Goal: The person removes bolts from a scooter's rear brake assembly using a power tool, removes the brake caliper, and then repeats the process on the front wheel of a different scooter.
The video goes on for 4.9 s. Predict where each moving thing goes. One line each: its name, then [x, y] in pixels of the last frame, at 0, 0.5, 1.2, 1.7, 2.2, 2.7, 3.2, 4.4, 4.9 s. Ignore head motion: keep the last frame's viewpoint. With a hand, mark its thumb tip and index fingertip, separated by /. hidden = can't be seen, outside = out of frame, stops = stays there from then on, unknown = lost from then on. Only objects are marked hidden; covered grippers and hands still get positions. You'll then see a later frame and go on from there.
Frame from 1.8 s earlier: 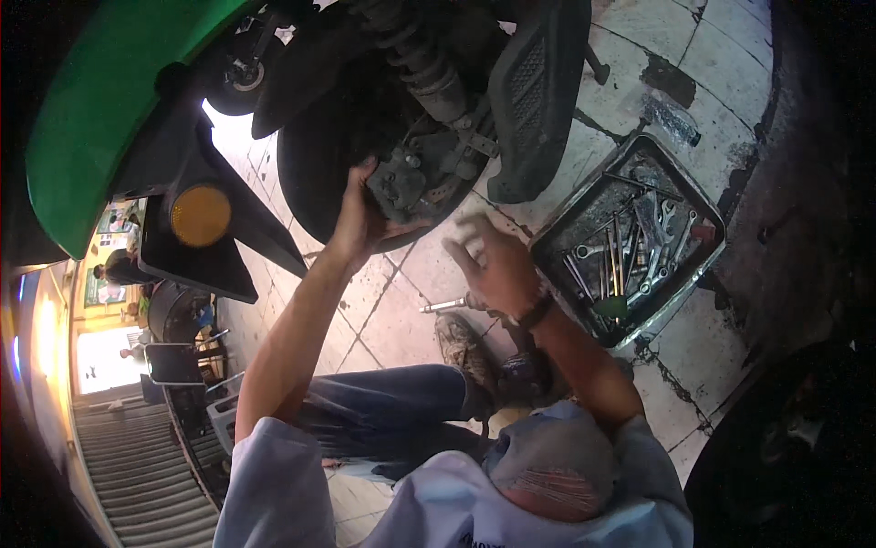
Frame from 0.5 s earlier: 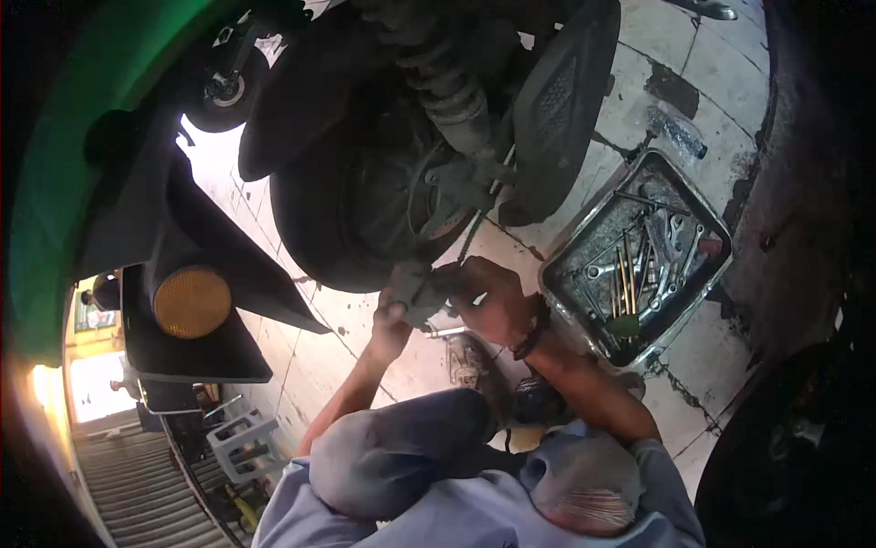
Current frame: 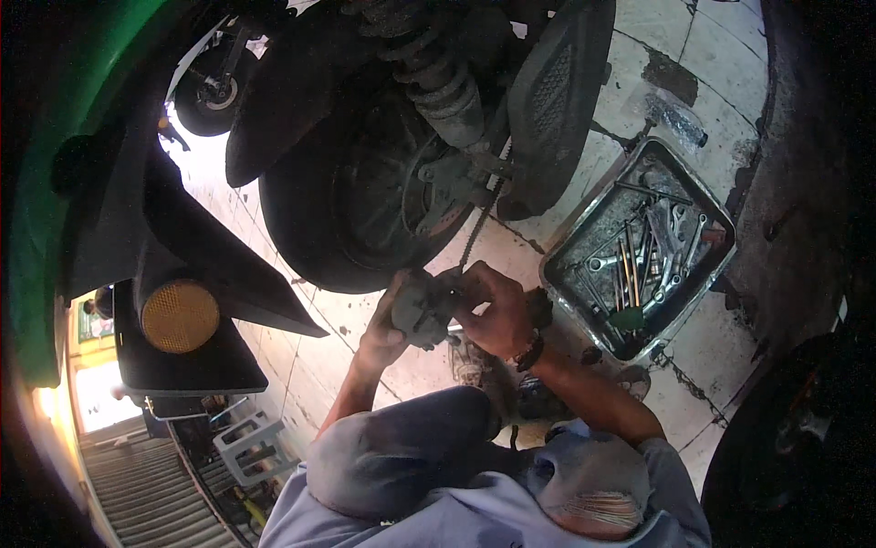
grey brake caliper: [422, 310] [411, 316] [397, 293] [384, 240] [386, 234] [396, 229] [434, 205] [408, 214] [403, 213]
left hand: [396, 336]/[422, 271] [388, 346]/[416, 276] [357, 307]/[401, 263] [336, 240]/[373, 214] [325, 239]/[366, 217] [339, 215]/[397, 218] [395, 175]/[425, 209] [387, 224]/[418, 208] [402, 227]/[424, 212]
right hand: [451, 299]/[457, 285] [446, 305]/[450, 288] [440, 291]/[447, 280] [419, 260]/[432, 254] [412, 264]/[424, 258] [410, 266]/[422, 259] [428, 253]/[439, 246] [444, 237]/[446, 261] [448, 232]/[449, 258]

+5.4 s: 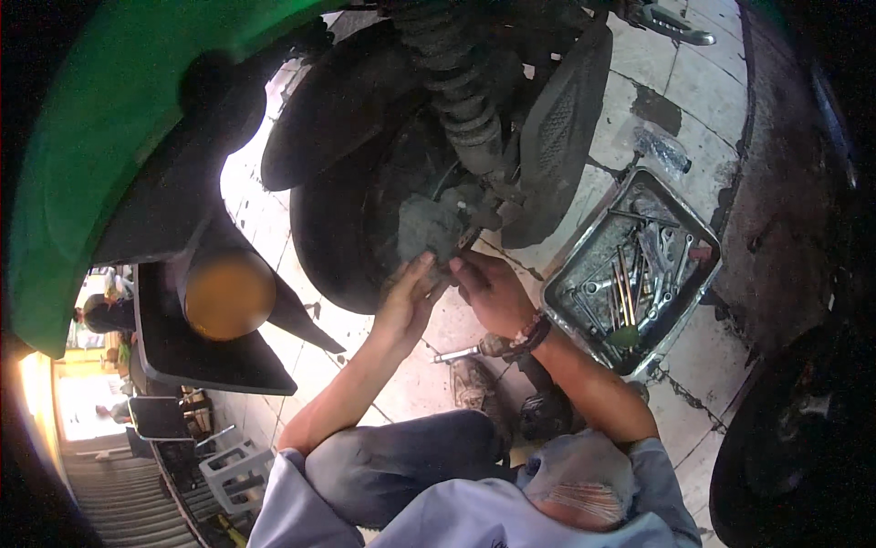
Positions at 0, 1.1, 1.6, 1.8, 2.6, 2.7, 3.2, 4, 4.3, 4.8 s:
cordless impact wrench: [520, 353] [520, 353] [523, 340] [511, 339] [616, 367] [604, 358] [589, 367] [613, 333] [650, 353] [646, 311]
left hand: [421, 256]/[437, 246] [432, 261]/[443, 241] [431, 322]/[433, 302] [452, 352]/[462, 355] [536, 319]/[548, 311] [522, 307]/[535, 300] [500, 304]/[519, 301] [524, 289]/[539, 288] [568, 295]/[578, 301] [546, 245]/[560, 258]
right hand: [458, 260]/[457, 277] [472, 215]/[482, 232] [526, 370]/[540, 355] [516, 371]/[522, 359] [575, 391]/[576, 369] [565, 387]/[564, 364] [575, 367]/[566, 348] [588, 363]/[592, 339] [624, 381]/[627, 338] [600, 348]/[608, 321]

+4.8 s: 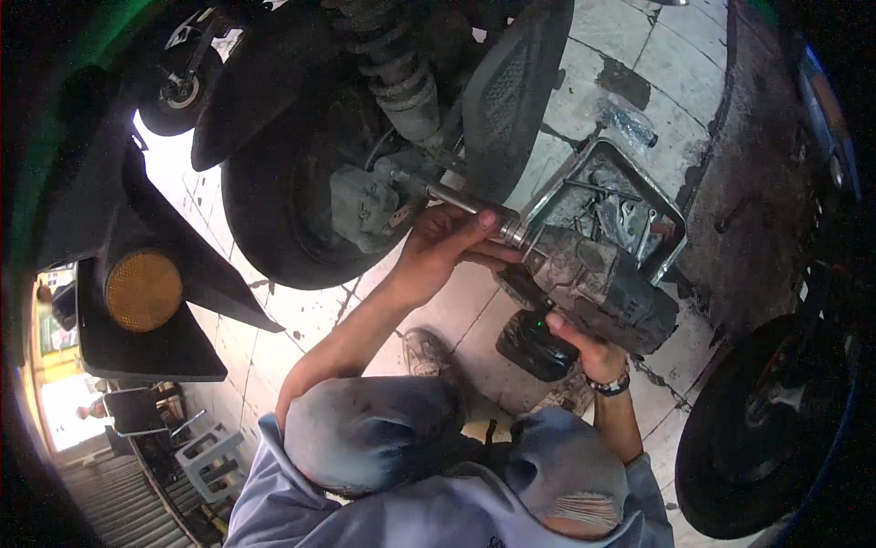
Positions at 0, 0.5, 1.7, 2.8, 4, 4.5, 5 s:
cordless impact wrench: [600, 288] [591, 290] [687, 367] [677, 369] [686, 371] [656, 343] [621, 314]
black plastic swingarm cover: [512, 103] [512, 103] [478, 95] [449, 143] [458, 155] [452, 146] [447, 142]
left hand: [490, 214]/[507, 228] [483, 206]/[506, 214] [489, 229]/[464, 226] [361, 235]/[349, 222] [386, 243]/[377, 239] [387, 241]/[375, 244] [384, 242]/[374, 236]
right hand: [552, 324]/[561, 295] [546, 326]/[554, 303] [655, 381]/[665, 365] [655, 381]/[659, 391] [677, 376]/[670, 368] [628, 367]/[631, 341] [574, 346]/[580, 319]

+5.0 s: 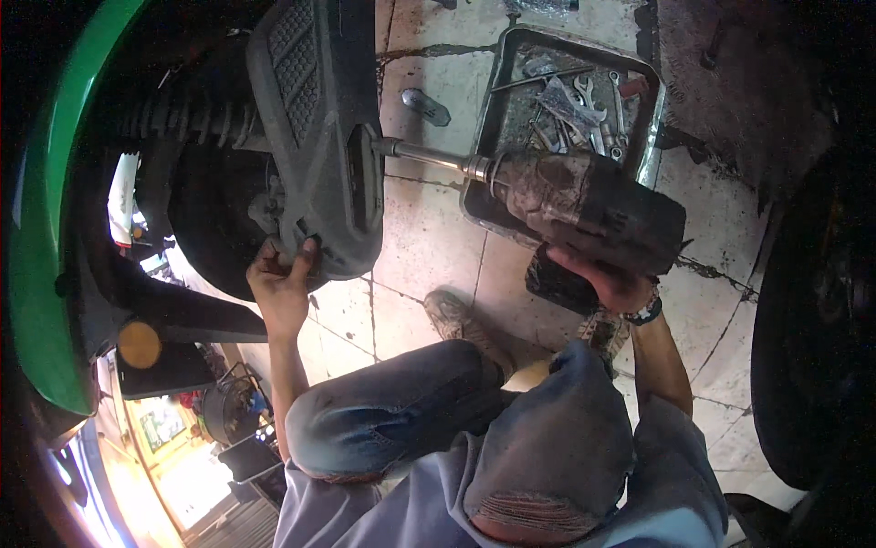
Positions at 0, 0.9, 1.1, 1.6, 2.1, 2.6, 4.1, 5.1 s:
cordless impact wrench: [589, 208] [530, 164] [539, 172] [521, 156] [541, 196] [652, 171] [606, 135] [606, 135]
black plastic swingarm cover: [318, 134] [318, 135] [317, 137] [316, 137] [315, 131] [323, 134] [310, 95] [313, 83]
small oval plastic cap: [426, 107] [426, 107] [426, 107] [426, 107] [426, 107] [426, 107] [370, 169] [372, 170]
left hand: [310, 242]/[305, 239] [310, 243]/[305, 245] [309, 243]/[303, 244] [310, 238]/[295, 264] [302, 241]/[291, 263] [303, 260]/[295, 252] [359, 243]/[289, 157] [365, 223]/[298, 157]
right hand: [553, 265]/[547, 231] [543, 238]/[532, 209] [545, 252]/[531, 226] [548, 234]/[526, 218] [564, 239]/[551, 208] [642, 181]/[638, 184] [353, 222]/[381, 153] [464, 82]/[463, 71]

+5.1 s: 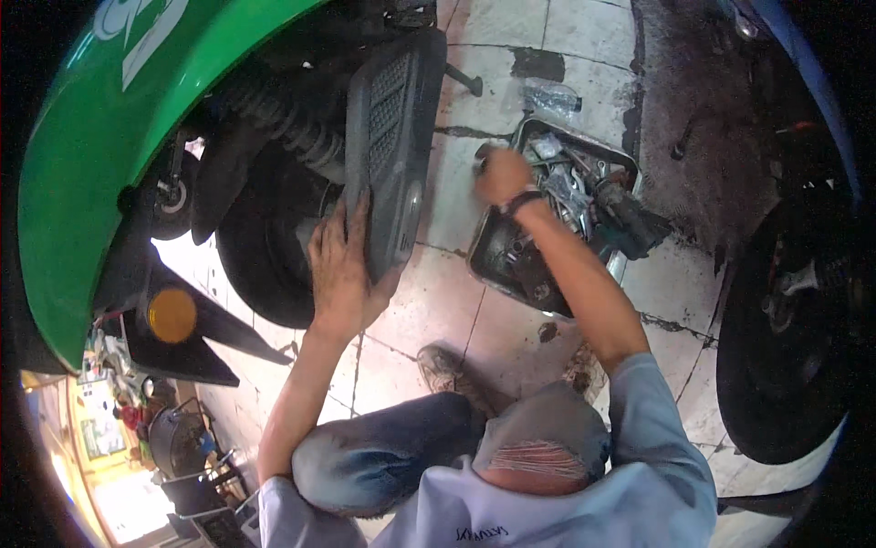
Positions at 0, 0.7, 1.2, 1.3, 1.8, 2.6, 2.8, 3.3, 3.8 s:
cordless impact wrench: [623, 219] [623, 219] [623, 219] [623, 219] [623, 219] [626, 183] outside stops
metal tray of tools: [558, 216] [558, 216] [558, 216] [558, 216] [558, 216] [554, 174] [557, 95] outside outside
clear plastic parts bag: [552, 97] [552, 97] [543, 100] [541, 100] [553, 158] [535, 158] [540, 87] hidden hidden
left hand: [400, 267]/[363, 195] [389, 271]/[363, 201] [395, 271]/[369, 204] [398, 273]/[369, 207] [398, 273]/[372, 215] [486, 238]/[483, 236] [503, 169]/[491, 160] [456, 351]/[463, 342] [389, 500]/[396, 486]
right hand: [484, 165]/[484, 155] [472, 196]/[480, 177] [558, 114]/[562, 97] [561, 116]/[564, 101] [557, 178]/[577, 162] [547, 279]/[537, 302] [561, 180]/[553, 208] outside outside

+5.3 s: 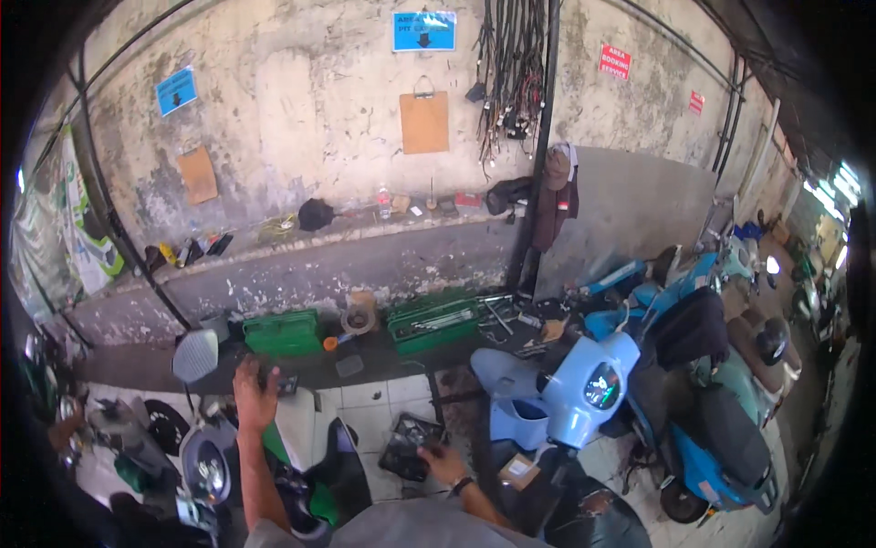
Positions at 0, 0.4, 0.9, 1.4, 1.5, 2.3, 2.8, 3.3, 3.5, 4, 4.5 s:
cordless impact wrench: [419, 459] [419, 459] [419, 459] [419, 459] [419, 459] [419, 459] [419, 459] [419, 459] [419, 459] [419, 459] [412, 415]
metal tray of tools: [412, 445] [412, 445] [412, 445] [412, 445] [412, 445] [412, 445] [412, 445] [412, 445] [412, 445] [406, 447] [385, 387]
small black handheld device: [433, 448] [456, 359] [400, 316] [381, 319] [367, 322] [239, 367] [280, 351] [264, 314] [355, 367] [412, 419] [388, 371]
left hand: [275, 376]/[261, 361] [267, 358]/[269, 370] [310, 448]/[257, 433] [320, 477]/[324, 511] [308, 471]/[322, 504] [309, 406]/[316, 410] [266, 341]/[274, 341] [262, 306]/[268, 313] [346, 369]/[355, 366] [405, 421]/[416, 416] [384, 375]/[394, 369]
right hand: [421, 449]/[427, 450] [468, 352]/[466, 357] [398, 302]/[401, 309] [372, 312]/[377, 317] [358, 313]/[363, 317] [235, 357]/[236, 365] [243, 356]/[245, 361] [227, 341]/[229, 343] [264, 373]/[266, 377] [332, 399]/[334, 403] [388, 394]/[394, 402]

